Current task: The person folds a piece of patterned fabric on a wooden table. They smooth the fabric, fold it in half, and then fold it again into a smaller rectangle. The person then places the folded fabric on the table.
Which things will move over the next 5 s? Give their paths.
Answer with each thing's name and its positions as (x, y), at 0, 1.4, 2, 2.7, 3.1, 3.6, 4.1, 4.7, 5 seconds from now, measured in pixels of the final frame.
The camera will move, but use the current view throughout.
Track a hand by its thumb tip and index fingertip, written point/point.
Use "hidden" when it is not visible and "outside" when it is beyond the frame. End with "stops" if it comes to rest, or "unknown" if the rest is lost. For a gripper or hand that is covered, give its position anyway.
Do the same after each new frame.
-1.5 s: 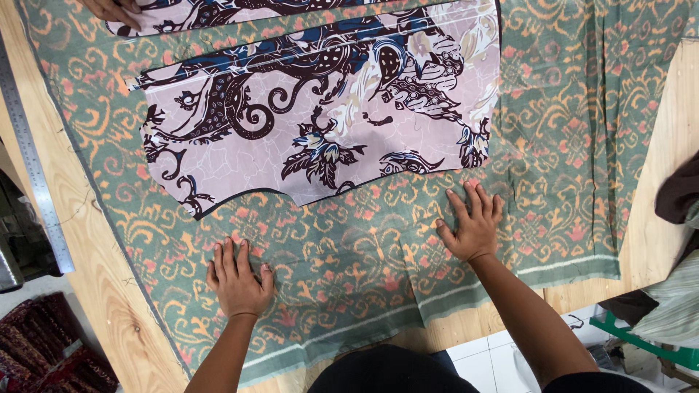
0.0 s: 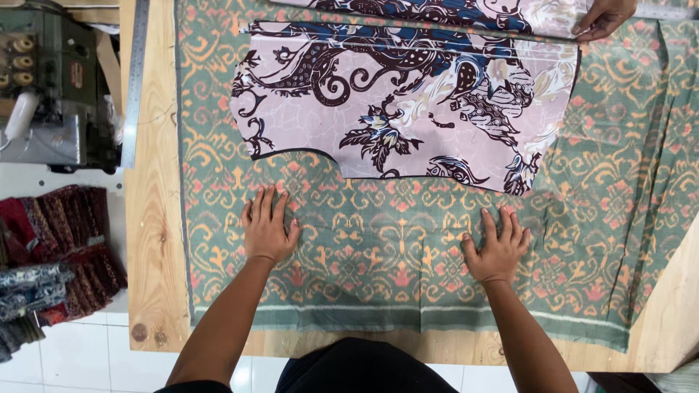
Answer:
left hand: (294, 221)/(284, 193) (213, 271)/(180, 267) (211, 255)/(177, 265) stops
right hand: (466, 235)/(484, 211) (502, 281)/(539, 281) (527, 295)/(552, 317) (528, 292)/(556, 313) stops

